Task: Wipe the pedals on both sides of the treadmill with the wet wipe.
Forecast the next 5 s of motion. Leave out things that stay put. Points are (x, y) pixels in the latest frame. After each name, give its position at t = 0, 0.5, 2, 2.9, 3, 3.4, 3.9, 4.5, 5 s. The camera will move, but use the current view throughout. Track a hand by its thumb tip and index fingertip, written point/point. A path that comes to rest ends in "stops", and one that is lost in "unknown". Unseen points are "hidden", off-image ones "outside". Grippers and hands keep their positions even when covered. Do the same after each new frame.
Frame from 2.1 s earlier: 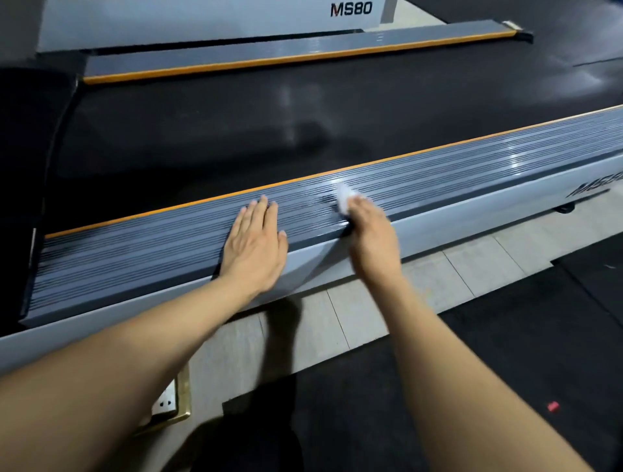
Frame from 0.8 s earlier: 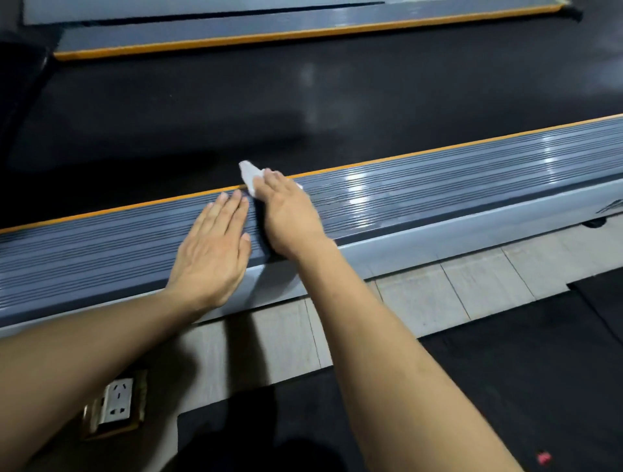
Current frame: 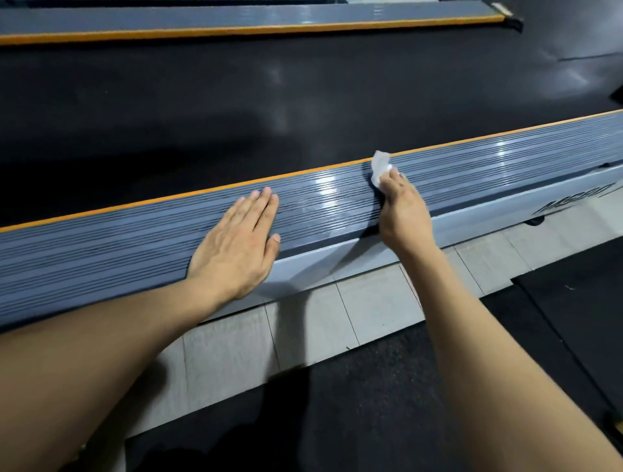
crumpled white wet wipe: (381, 167) (395, 185) (436, 159) (409, 149) (472, 146) (458, 174) (454, 173) (437, 146) (466, 129)
left hand: (277, 232)/(272, 192) (281, 232)/(281, 199) (375, 224)/(384, 192) (369, 222)/(384, 201) (381, 218)/(386, 204) (439, 204)/(435, 189) (439, 183)/(438, 171) (432, 179)/(435, 172) (431, 176)/(438, 171)
right hand: (391, 203)/(379, 182) (407, 217)/(398, 197) (449, 193)/(437, 176) (425, 172)/(408, 144) (477, 166)/(464, 147) (478, 208)/(464, 184) (469, 200)/(458, 175) (462, 167)/(442, 151) (488, 155)/(467, 139)

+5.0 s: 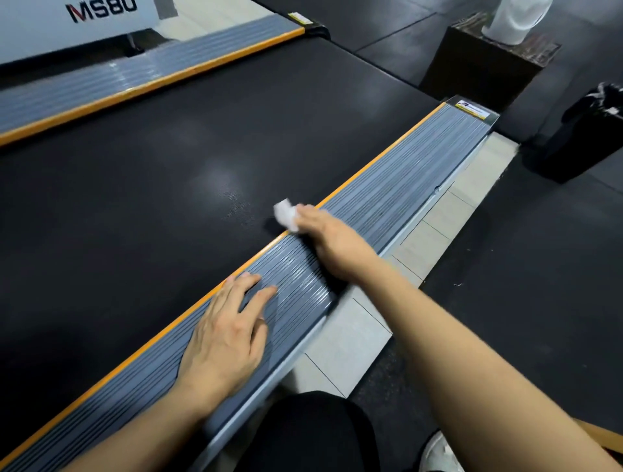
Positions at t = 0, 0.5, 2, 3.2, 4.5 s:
crumpled white wet wipe: (287, 215) (342, 214) (376, 180) (351, 236) (402, 133)
left hand: (256, 318)/(269, 292) (257, 317)/(268, 290) (319, 258)/(306, 222) (320, 258)/(309, 236) (376, 223)/(370, 194)
right hand: (321, 239)/(294, 224) (361, 237)/(340, 218) (390, 204)/(377, 188) (382, 258)/(358, 239) (419, 150)/(404, 141)

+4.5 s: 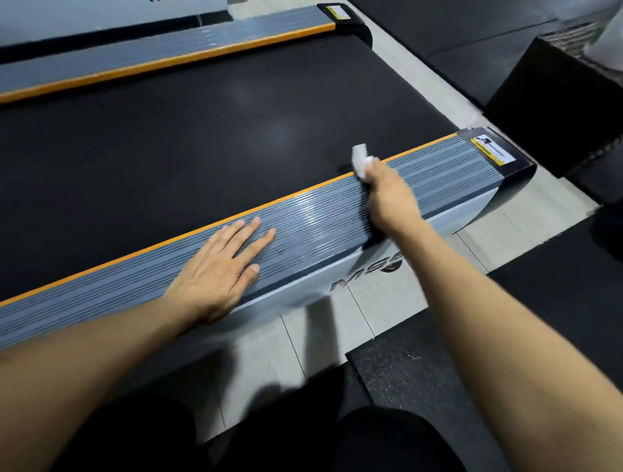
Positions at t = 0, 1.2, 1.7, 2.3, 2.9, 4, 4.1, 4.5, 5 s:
crumpled white wet wipe: (362, 162) (412, 190) (438, 170) (411, 160) (433, 162) (449, 133) (423, 138) (457, 139) (476, 152)
left hand: (255, 262)/(269, 226) (333, 253)/(341, 218) (363, 224)/(371, 201) (360, 220)/(366, 196) (363, 219)/(368, 196) (359, 220)/(360, 197) (357, 221)/(360, 197) (359, 219)/(369, 192) (359, 218)/(370, 191)
right hand: (378, 186)/(366, 171) (423, 216)/(414, 196) (445, 196)/(440, 178) (426, 176)/(420, 169) (439, 171)/(436, 150) (455, 145)/(448, 146) (421, 157)/(404, 152) (454, 161)/(437, 153) (469, 176)/(455, 158)

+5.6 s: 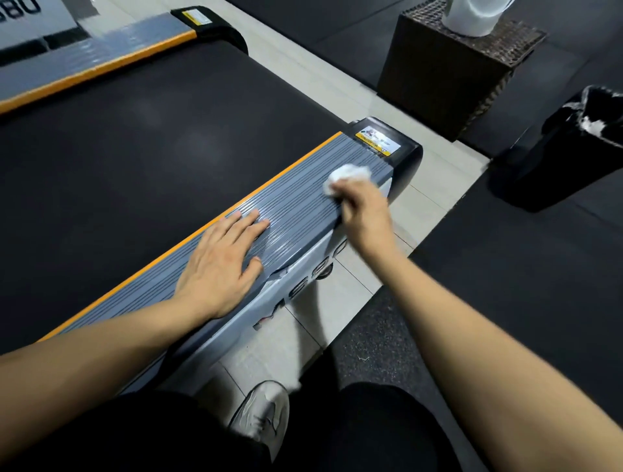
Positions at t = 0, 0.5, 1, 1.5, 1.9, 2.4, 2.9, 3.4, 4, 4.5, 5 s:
crumpled white wet wipe: (347, 177) (370, 172) (388, 146) (361, 123) (341, 122) (351, 121) (374, 116) (392, 124) (411, 136) (415, 131) (416, 170)
left hand: (255, 256)/(263, 221) (282, 226)/(285, 210) (351, 156)/(355, 144) (346, 159)/(353, 146) (346, 160)/(353, 141) (346, 161)/(355, 141) (346, 162)/(347, 144) (345, 161)/(351, 141) (348, 155)/(359, 142) (384, 151)/(391, 142) (398, 143)/(399, 135)
right hand: (348, 203)/(335, 186) (367, 194)/(358, 177) (395, 169)/(386, 150) (365, 146)/(351, 135) (353, 129)/(337, 132) (363, 125)/(344, 126) (382, 136)/(365, 124) (394, 144)/(380, 132) (417, 156)/(405, 139) (423, 145)/(412, 130) (420, 171)/(411, 164)

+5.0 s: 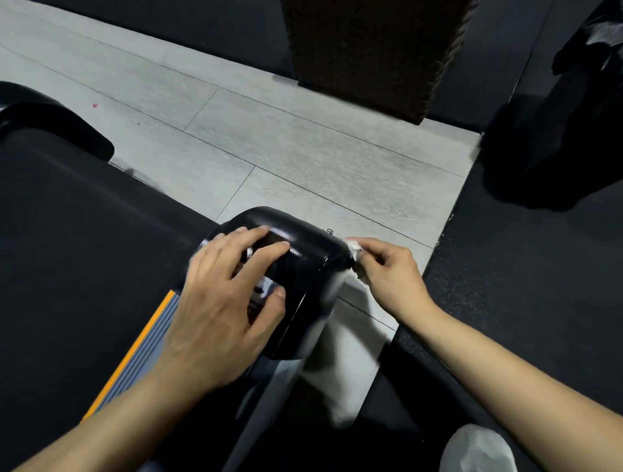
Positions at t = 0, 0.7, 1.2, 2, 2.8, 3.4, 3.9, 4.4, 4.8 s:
crumpled white wet wipe: (354, 250) (320, 222) (306, 218) (294, 223) (336, 236) (400, 222) (351, 267) (346, 281) (312, 295)
right hand: (361, 253)/(344, 242) (334, 226)/(314, 217) (329, 235)/(300, 228) (304, 225)/(282, 221) (354, 249)/(330, 230) (423, 225)/(396, 209) (344, 295)/(352, 255) (341, 305)/(351, 272) (308, 338)/(307, 297)

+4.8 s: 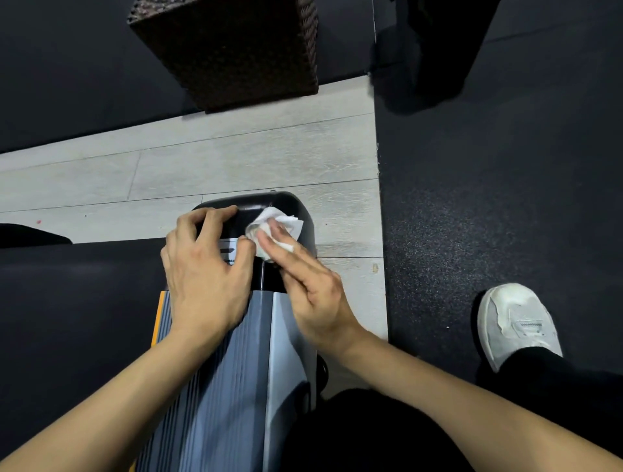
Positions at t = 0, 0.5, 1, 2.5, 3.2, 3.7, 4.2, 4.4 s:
crumpled white wet wipe: (273, 231) (281, 242) (295, 268) (272, 187) (232, 191) (296, 196) (247, 187) (248, 193)
left hand: (241, 237)/(236, 209) (240, 235)/(237, 208) (228, 236)/(233, 208) (220, 237)/(225, 213) (223, 238)/(227, 217) (221, 239)/(224, 217) (220, 241)/(221, 217) (225, 244)/(222, 220)
right hand: (290, 269)/(268, 232) (286, 274)/(273, 236) (312, 295)/(294, 266) (274, 193)/(278, 201) (241, 197)/(237, 200) (299, 192)/(293, 202) (249, 189)/(228, 183) (252, 191)/(247, 194)

